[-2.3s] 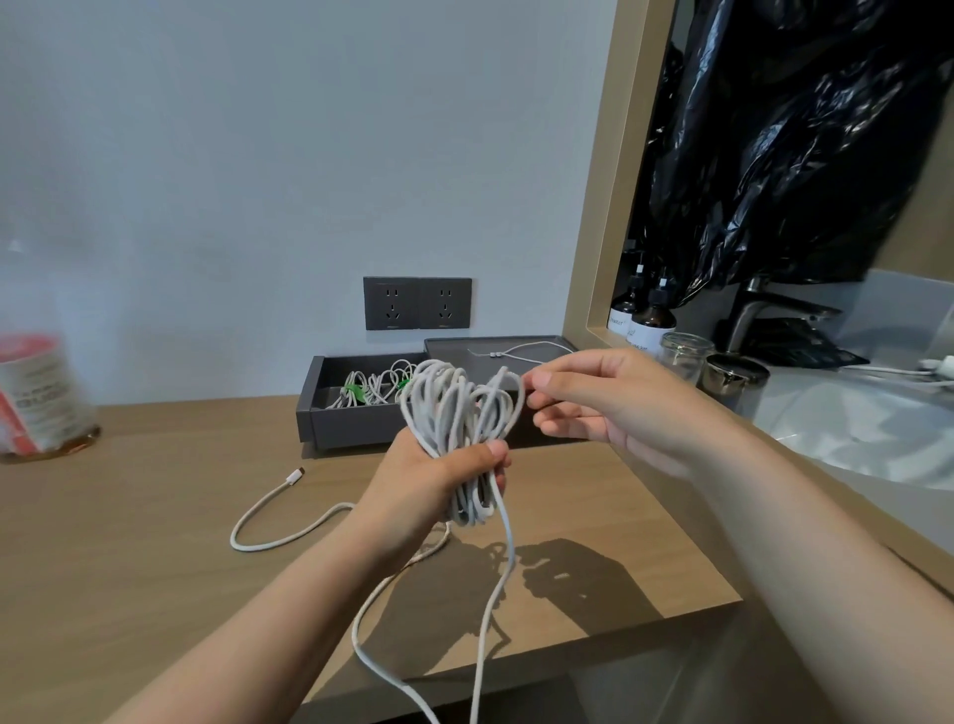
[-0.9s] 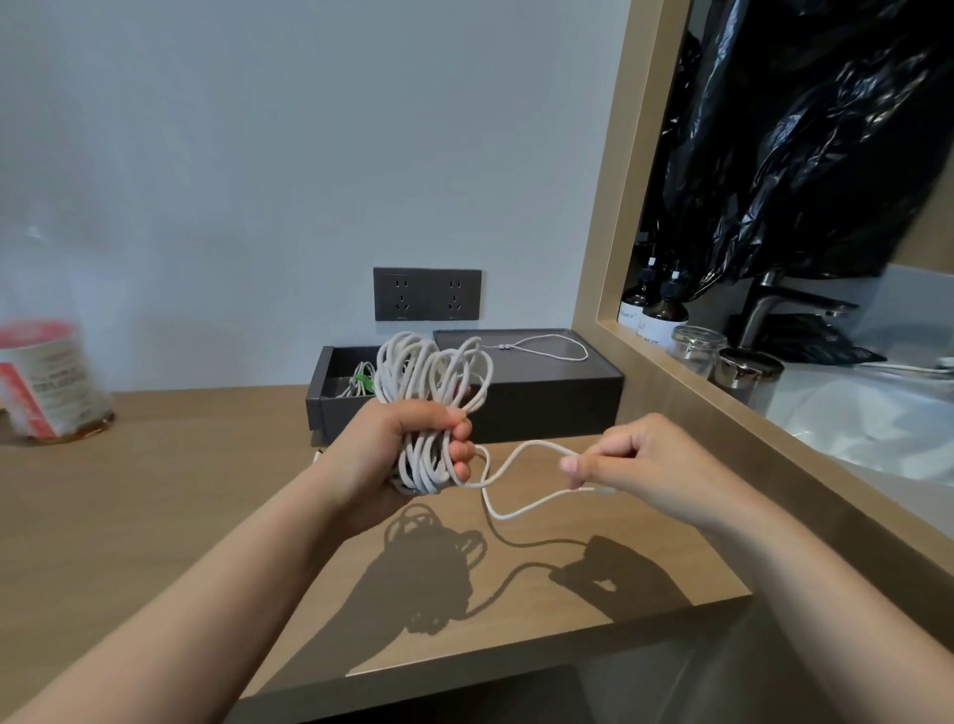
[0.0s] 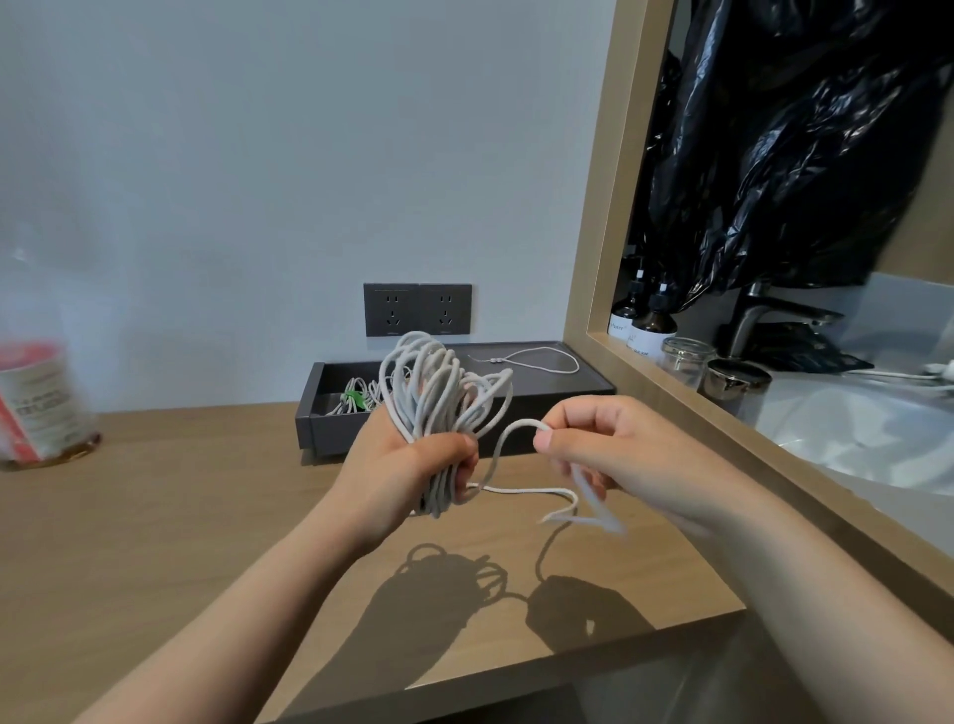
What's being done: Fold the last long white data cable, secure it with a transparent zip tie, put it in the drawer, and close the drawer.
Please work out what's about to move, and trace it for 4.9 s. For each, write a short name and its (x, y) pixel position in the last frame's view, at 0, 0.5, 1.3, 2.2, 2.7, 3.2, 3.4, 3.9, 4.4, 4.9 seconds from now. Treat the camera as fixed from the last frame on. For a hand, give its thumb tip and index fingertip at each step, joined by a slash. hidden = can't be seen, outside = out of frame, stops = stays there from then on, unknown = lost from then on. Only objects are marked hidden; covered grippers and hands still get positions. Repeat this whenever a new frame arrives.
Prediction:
long white data cable: (438, 418) (434, 417) (421, 428) (424, 437) (423, 429) (365, 405) (375, 419) (418, 425) (418, 425) (385, 409)
left hand: (473, 446)/(469, 450) (442, 443)/(465, 428) (460, 451)/(460, 447) (465, 464)/(474, 429) (462, 443)/(461, 416) (397, 414)/(395, 407) (410, 431)/(407, 423) (459, 432)/(481, 424) (464, 436)/(471, 435) (418, 403)/(424, 409)
right hand: (528, 438)/(542, 464) (556, 446)/(597, 481) (552, 415)/(530, 402) (525, 439)/(503, 433) (525, 437)/(502, 423) (558, 443)/(543, 447) (559, 448)/(545, 459) (510, 478)/(492, 475) (512, 472)/(497, 479) (521, 524)/(519, 535)

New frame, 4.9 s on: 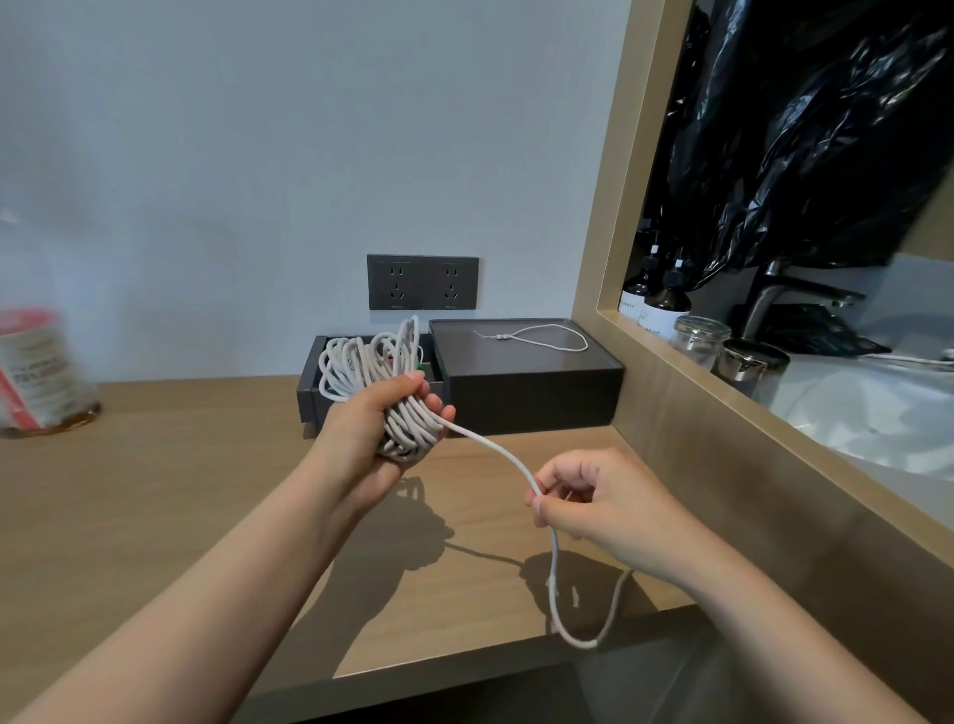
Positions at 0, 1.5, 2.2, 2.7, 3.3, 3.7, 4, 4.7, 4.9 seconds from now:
long white data cable: (388, 382) (430, 403) (451, 422) (409, 391) (388, 373) (397, 382) (402, 393) (468, 429) (477, 435)
left hand: (422, 376)/(428, 383) (477, 381)/(471, 420) (508, 455)/(505, 410) (461, 400)/(459, 393) (434, 382)/(433, 371) (444, 400)/(432, 379) (445, 410)/(436, 386) (528, 465)/(522, 428) (534, 478)/(529, 436)
right hand: (527, 502)/(524, 513) (528, 388)/(522, 403) (512, 366)/(515, 376) (535, 424)/(522, 419) (544, 468)/(554, 480) (564, 446)/(575, 452) (575, 421)/(588, 439) (532, 379)/(541, 402) (531, 379)/(542, 399)

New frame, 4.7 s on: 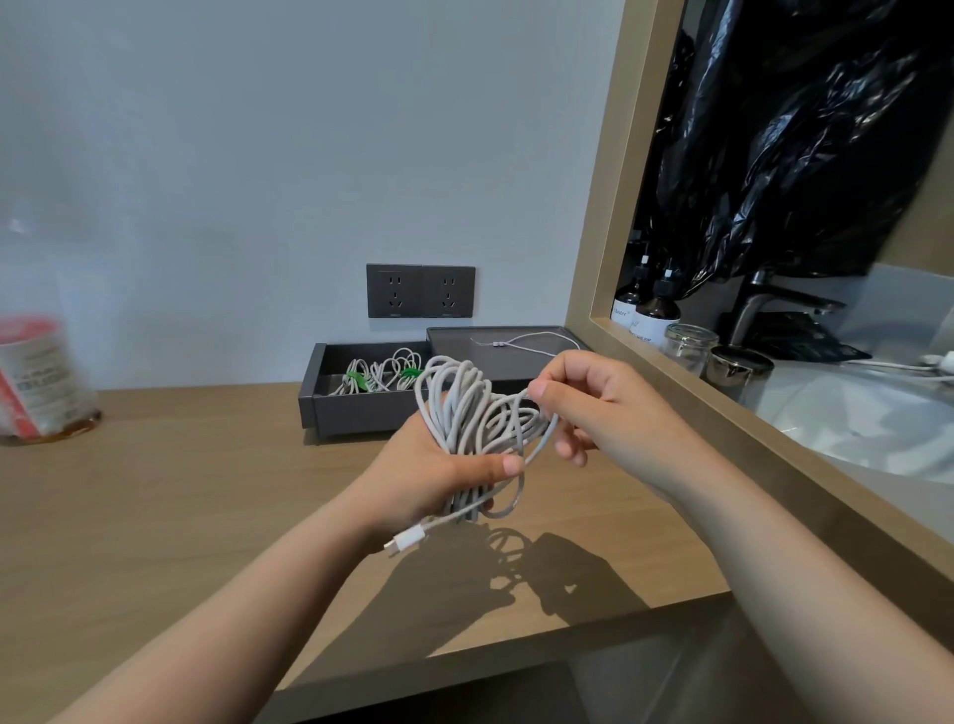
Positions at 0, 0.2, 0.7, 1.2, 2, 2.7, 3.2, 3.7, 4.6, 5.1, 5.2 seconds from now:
long white data cable: (470, 433) (478, 438) (480, 428) (465, 409) (406, 378) (411, 384) (424, 391) (427, 384) (445, 403) (446, 411) (443, 413)
left hand: (527, 467)/(522, 432) (533, 479)/(528, 439) (520, 462)/(522, 437) (498, 431)/(498, 422) (450, 390)/(446, 378) (447, 394)/(446, 405) (469, 407)/(462, 407) (469, 401)/(468, 395) (492, 434)/(511, 435) (494, 442)/(492, 434) (493, 444)/(487, 437)
right hand: (531, 385)/(539, 406) (530, 385)/(541, 404) (526, 364)/(527, 379) (534, 353)/(527, 350) (460, 490)/(439, 458) (523, 399)/(505, 401) (529, 399)/(529, 394) (507, 412)/(506, 404) (510, 399)/(508, 396) (501, 388)/(511, 392) (511, 376)/(520, 384)

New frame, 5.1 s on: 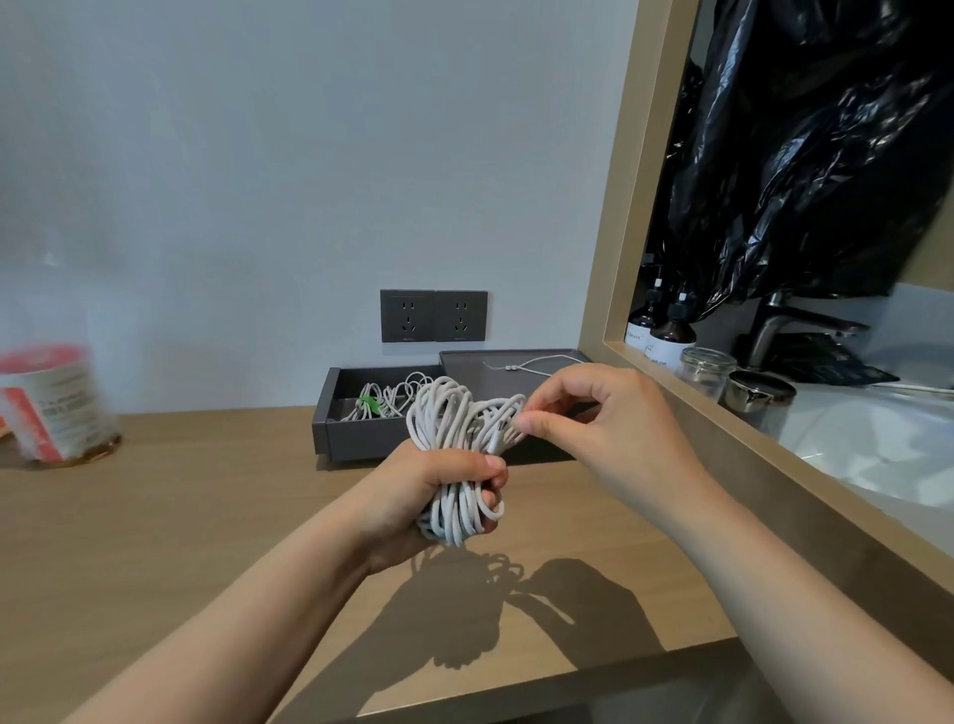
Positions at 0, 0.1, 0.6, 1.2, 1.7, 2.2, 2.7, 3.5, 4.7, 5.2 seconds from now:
long white data cable: (459, 442) (456, 443) (408, 457) (403, 429) (424, 423) (434, 423) (435, 427) (441, 430) (468, 452) (462, 444)
thin white looped tie: (544, 363) (544, 363) (544, 363) (544, 363) (544, 363) (519, 362) (494, 381) (516, 403) (487, 409) (483, 413)
left hand: (507, 474)/(505, 465) (506, 475)/(500, 468) (456, 472)/(451, 472) (442, 433)/(437, 425) (457, 432)/(455, 426) (468, 432)/(463, 429) (467, 435)/(467, 440) (472, 442)/(476, 443) (489, 482)/(484, 452) (485, 470)/(474, 439)
right hand: (514, 418)/(524, 422) (524, 405)/(534, 414) (578, 427)/(575, 439) (567, 420)/(563, 430) (534, 377)/(525, 371) (505, 370)/(510, 369) (535, 395)/(529, 388) (550, 421)/(545, 429) (514, 402)/(515, 417) (523, 406)/(522, 423)

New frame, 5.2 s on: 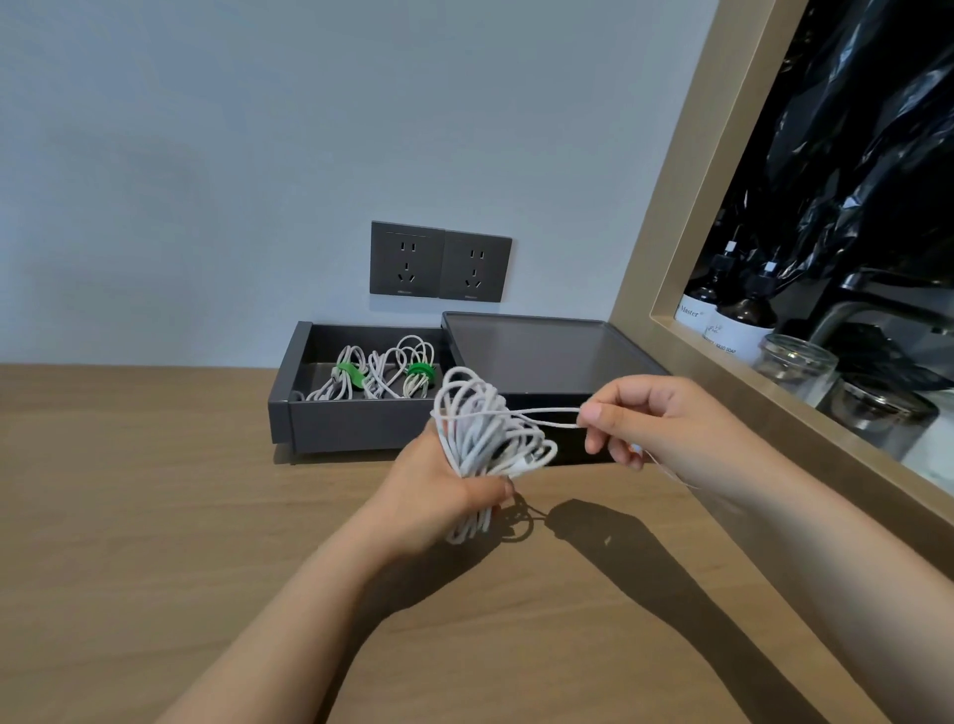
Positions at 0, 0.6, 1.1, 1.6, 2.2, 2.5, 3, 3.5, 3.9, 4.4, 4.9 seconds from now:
long white data cable: (483, 448) (463, 433) (452, 424) (439, 424) (421, 414) (425, 418) (419, 413) (439, 421) (438, 426) (470, 444) (455, 438)
thin white looped tie: (534, 417) (545, 441) (544, 455) (539, 460) (537, 448) (537, 445) (536, 445) (533, 466) (524, 495) (522, 505) (541, 453)
left hand: (517, 489)/(498, 441) (508, 466)/(503, 456) (503, 454)/(497, 444) (485, 448)/(482, 441) (479, 431)/(464, 417) (482, 439)/(459, 407) (470, 430)/(464, 423) (490, 446)/(475, 418) (494, 454)/(482, 433) (527, 472)/(516, 446) (512, 463)/(498, 438)
right hand: (580, 404)/(578, 429) (579, 453)/(581, 480) (577, 478)/(589, 490) (596, 466)/(579, 457) (612, 463)/(596, 474) (606, 451)/(597, 460) (605, 448)/(594, 456) (585, 448)/(585, 448) (583, 453)/(572, 453) (538, 453)/(541, 471) (584, 437)/(583, 455)

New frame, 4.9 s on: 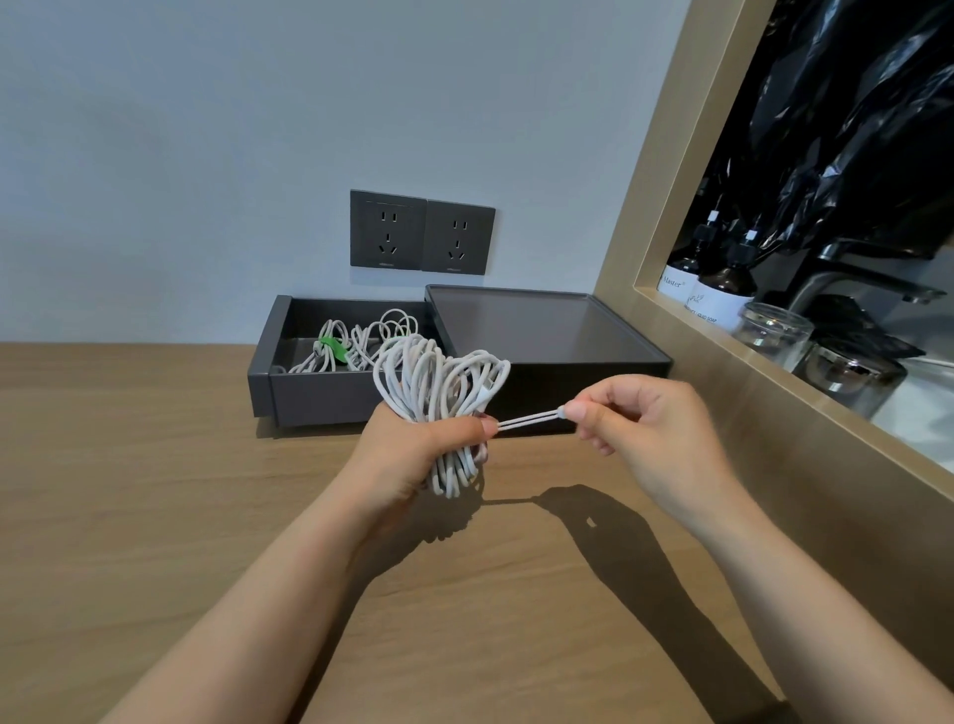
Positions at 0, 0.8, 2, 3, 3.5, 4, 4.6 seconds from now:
long white data cable: (440, 406) (437, 408) (439, 407) (450, 402) (471, 427) (462, 420) (448, 407)
thin white looped tie: (525, 419) (516, 445) (515, 424) (524, 425) (538, 414) (532, 410) (528, 410)
left hand: (496, 430)/(483, 405) (487, 431)/(480, 414) (490, 430)/(492, 429) (495, 417)/(499, 416) (519, 450)/(510, 432) (509, 436)/(497, 418) (497, 428)/(500, 422)
right hand: (567, 403)/(567, 420) (510, 446)/(499, 424) (534, 417)/(538, 438) (547, 419)/(548, 441) (558, 393)/(560, 418) stops

